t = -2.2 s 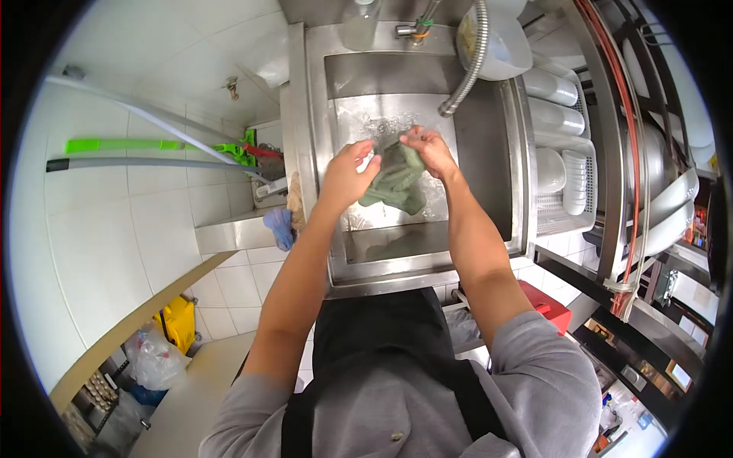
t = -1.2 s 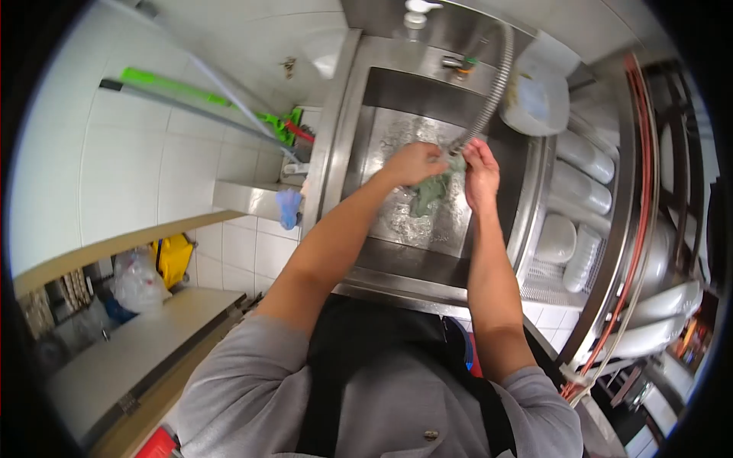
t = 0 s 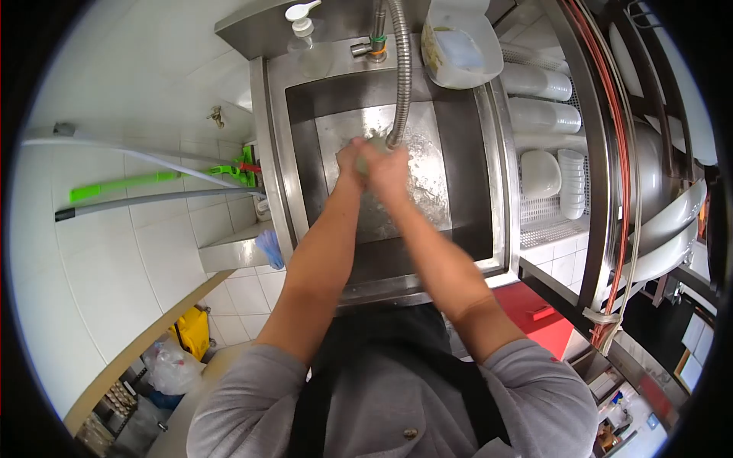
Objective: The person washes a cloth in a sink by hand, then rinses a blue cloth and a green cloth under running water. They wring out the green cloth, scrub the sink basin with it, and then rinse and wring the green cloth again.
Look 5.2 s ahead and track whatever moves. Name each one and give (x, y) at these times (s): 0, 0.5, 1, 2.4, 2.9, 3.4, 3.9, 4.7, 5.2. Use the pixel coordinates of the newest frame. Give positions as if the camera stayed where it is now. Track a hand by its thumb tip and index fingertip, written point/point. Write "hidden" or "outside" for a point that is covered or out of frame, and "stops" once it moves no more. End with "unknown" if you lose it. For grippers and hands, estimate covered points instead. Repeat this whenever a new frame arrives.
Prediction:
green cloth: (366, 158) (379, 184) (387, 174) (370, 171) (374, 187) (360, 168) (372, 183) (374, 156) (364, 198)
left hand: (358, 135)/(369, 138) (378, 146)/(381, 153) (387, 148)/(382, 146) (349, 142)/(361, 146) (374, 146)/(384, 156) (337, 146)/(353, 143) (370, 151)/(380, 157) (342, 130)/(357, 131) (368, 155)/(375, 164)
right hand: (359, 146)/(362, 144) (380, 141)/(384, 142) (386, 156)/(387, 161) (366, 142)/(365, 144) (369, 142)/(375, 142) (375, 154)/(374, 149) (381, 139)/(383, 144) (389, 137)/(383, 133) (363, 147)/(365, 147)

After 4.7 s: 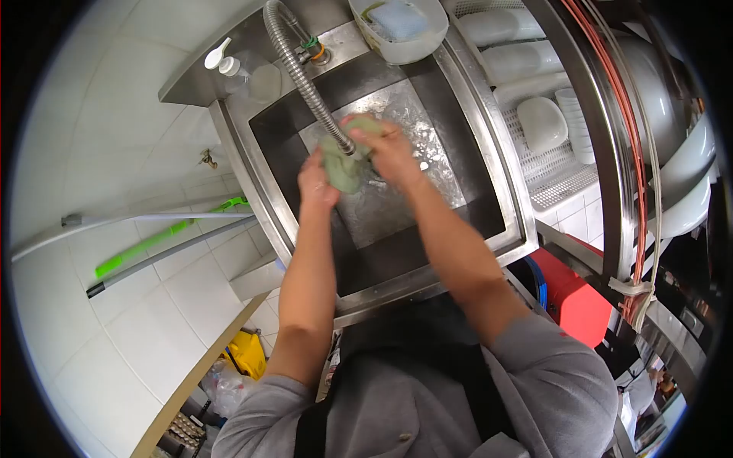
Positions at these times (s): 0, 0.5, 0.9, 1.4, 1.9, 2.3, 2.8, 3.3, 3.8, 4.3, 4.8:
green cloth: (345, 160) (351, 204) (362, 186) (341, 157) (355, 182) (330, 172) (379, 174) (331, 172) (380, 168) (332, 171) (385, 170)
left hand: (309, 143)/(326, 139) (340, 161)/(352, 166) (349, 161)/(348, 161) (327, 140)/(342, 139) (334, 149)/(347, 154) (287, 155)/(307, 144) (326, 138)/(351, 140) (309, 150)/(324, 144) (334, 144)/(356, 149) (312, 154)/(322, 142) (330, 146)/(346, 141)
right hand: (348, 139)/(342, 137) (335, 153)/(338, 152) (339, 159)/(340, 154) (326, 151)/(331, 147) (336, 136)/(342, 140) (359, 158)/(360, 149) (329, 146)/(330, 142) (358, 180)/(359, 168) (332, 155)/(335, 148) (355, 186)/(359, 169) (322, 157)/(329, 157)

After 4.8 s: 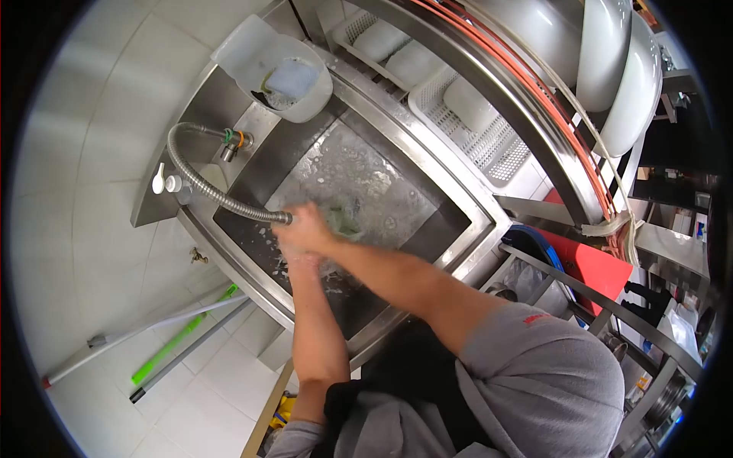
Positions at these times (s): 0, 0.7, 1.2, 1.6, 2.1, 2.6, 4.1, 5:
green cloth: (338, 218) (326, 227) (315, 232) (349, 215) (326, 241) (336, 215) (338, 231) (326, 226)
left hand: (284, 215)/(297, 205) (299, 223)/(292, 219) (284, 214)/(289, 209) (299, 218)/(293, 222) (295, 223)/(295, 215) (300, 215)/(302, 212) (312, 215)/(317, 213) (269, 218)/(290, 215)
right hand: (276, 231)/(283, 228) (289, 227)/(293, 216) (301, 223)/(300, 208) (293, 217)/(297, 215) (291, 223)/(298, 217) (282, 242)/(290, 237) (279, 225)/(286, 220) (268, 231)/(275, 225)

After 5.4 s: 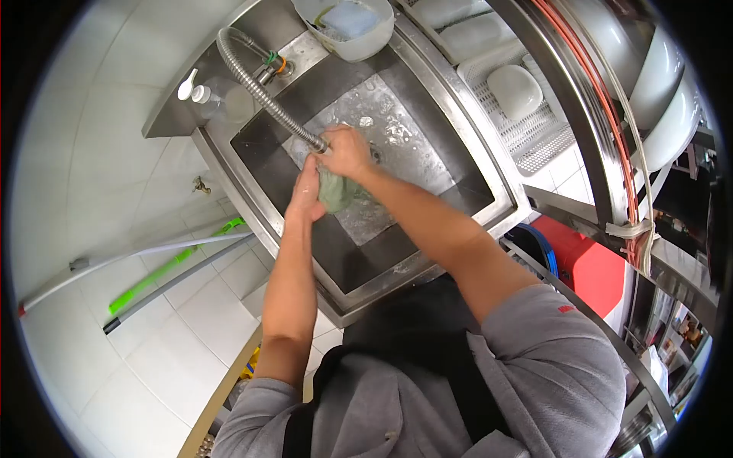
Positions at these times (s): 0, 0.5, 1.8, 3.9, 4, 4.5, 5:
green cloth: (334, 189) (315, 165) (353, 160) (339, 238) (334, 232) (310, 216) (316, 221)
left hand: (315, 151)/(330, 151) (299, 138)/(306, 144) (330, 124)/(334, 122) (324, 236)/(319, 245) (320, 230)/(313, 239) (305, 221)/(294, 223) (312, 230)/(300, 233)
right hand: (314, 143)/(323, 139) (327, 170)/(335, 160) (371, 121)/(367, 144) (366, 135)/(367, 141) (362, 133)/(363, 139) (365, 162)/(368, 163) (366, 163)/(368, 165)

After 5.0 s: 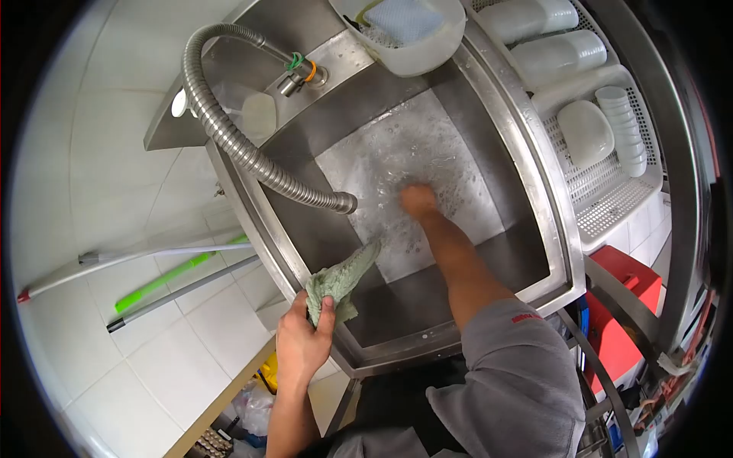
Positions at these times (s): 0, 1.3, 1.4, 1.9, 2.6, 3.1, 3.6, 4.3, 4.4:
green cloth: (337, 283) (349, 268) (351, 267) (346, 272) (343, 268) (341, 269) (380, 225) (348, 212) (357, 211)
left hand: (329, 297)/(315, 292) (342, 282)/(318, 271) (343, 282)/(318, 272) (338, 289)/(321, 282) (338, 286)/(321, 277) (335, 285)/(316, 276) (366, 213)/(352, 212) (321, 187)/(333, 181) (338, 183)/(348, 177)
right hand: (408, 193)/(410, 195) (430, 145)/(429, 141) (424, 163)/(426, 160) (405, 196)/(408, 196) (404, 192)/(406, 190) (408, 179)/(411, 178) (399, 157)/(399, 164) (348, 201)/(349, 195) (330, 188)/(334, 189)

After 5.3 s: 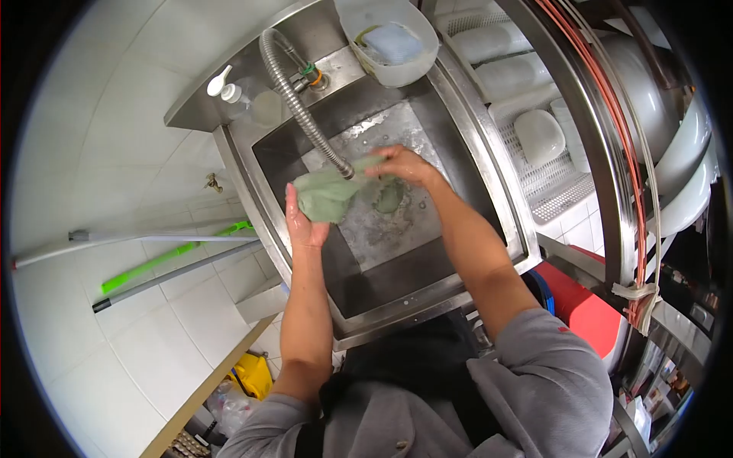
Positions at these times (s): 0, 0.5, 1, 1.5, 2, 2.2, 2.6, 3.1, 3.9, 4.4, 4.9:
green cloth: (330, 192) (344, 190) (375, 184) (317, 197) (337, 205) (359, 203) (376, 183) (356, 198) (348, 186) (344, 209) (363, 201)
left hand: (305, 176)/(325, 168) (348, 173)/(350, 174) (371, 156)/(359, 159) (286, 167)/(306, 169) (370, 213)/(365, 197) (367, 190)/(369, 174) (372, 183)/(371, 165) (344, 169)/(347, 170) (350, 171)/(364, 171) (320, 200)/(345, 183) (382, 200)/(378, 201)
right hand: (367, 171)/(362, 164) (333, 181)/(337, 172) (381, 163)/(370, 153) (352, 213)/(343, 192) (349, 214)/(336, 197) (364, 216)/(348, 194) (369, 199)/(370, 153) (355, 172)/(343, 166) (365, 141)/(356, 148) (361, 147)/(343, 152) (339, 174)/(349, 172)

